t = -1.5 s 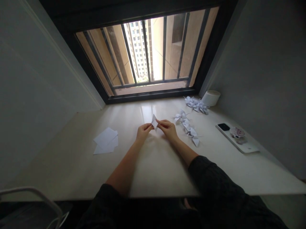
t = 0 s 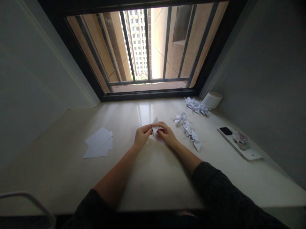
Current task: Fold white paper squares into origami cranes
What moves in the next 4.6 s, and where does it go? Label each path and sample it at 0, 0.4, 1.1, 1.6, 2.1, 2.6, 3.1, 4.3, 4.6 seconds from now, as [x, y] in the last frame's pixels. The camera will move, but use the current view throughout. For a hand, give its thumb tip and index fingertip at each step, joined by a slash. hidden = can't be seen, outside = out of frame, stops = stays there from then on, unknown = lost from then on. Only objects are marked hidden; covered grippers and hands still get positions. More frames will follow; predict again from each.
partly folded white paper crane: [155, 126] [154, 124] [155, 125] [154, 126] [155, 126] [153, 126] [152, 129] [148, 130] [155, 127]
left hand: [154, 129]/[156, 126] [154, 128]/[153, 123] [153, 127]/[153, 124] [153, 126]/[151, 124] [155, 129]/[154, 124] [153, 126]/[153, 127] [151, 125]/[152, 124] [144, 122]/[147, 123] [153, 126]/[153, 126]
right hand: [158, 131]/[152, 126] [157, 129]/[156, 124] [157, 127]/[157, 125] [157, 127]/[156, 125] [157, 127]/[157, 124] [155, 128]/[154, 126] [154, 130]/[154, 132] [152, 131]/[154, 135] [156, 128]/[156, 131]

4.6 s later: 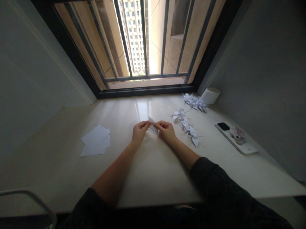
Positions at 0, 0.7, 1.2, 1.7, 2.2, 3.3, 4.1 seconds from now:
partly folded white paper crane: [153, 124] [149, 124] [150, 130] [150, 131] [155, 124] [159, 125] [159, 124]
left hand: [151, 122]/[151, 122] [151, 122]/[151, 123] [151, 122]/[151, 127] [151, 122]/[152, 125] [153, 123]/[153, 122] [156, 127]/[157, 129] [157, 126]/[157, 129]
right hand: [154, 124]/[154, 127] [151, 127]/[153, 131] [151, 127]/[152, 131] [151, 127]/[151, 130] [154, 124]/[154, 127] [161, 118]/[156, 122] [164, 116]/[158, 120]

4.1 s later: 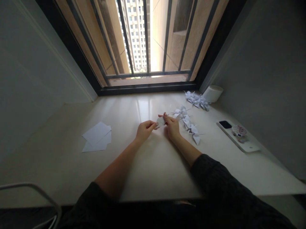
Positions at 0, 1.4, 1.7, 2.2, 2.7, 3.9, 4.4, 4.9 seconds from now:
partly folded white paper crane: [161, 122] [156, 118] [155, 117] [158, 119] [159, 120] [155, 120] [158, 120] [158, 120]
left hand: [158, 123]/[158, 126] [151, 119]/[151, 118] [149, 118]/[150, 117] [152, 120]/[152, 119] [153, 120]/[154, 120] [155, 122]/[155, 117] [157, 123]/[156, 119] [157, 123]/[157, 119]
right hand: [166, 113]/[159, 117] [160, 119]/[163, 110] [157, 122]/[161, 109] [165, 115]/[164, 111] [168, 115]/[168, 109] [156, 122]/[156, 119] [158, 120]/[158, 120] [158, 121]/[158, 121]

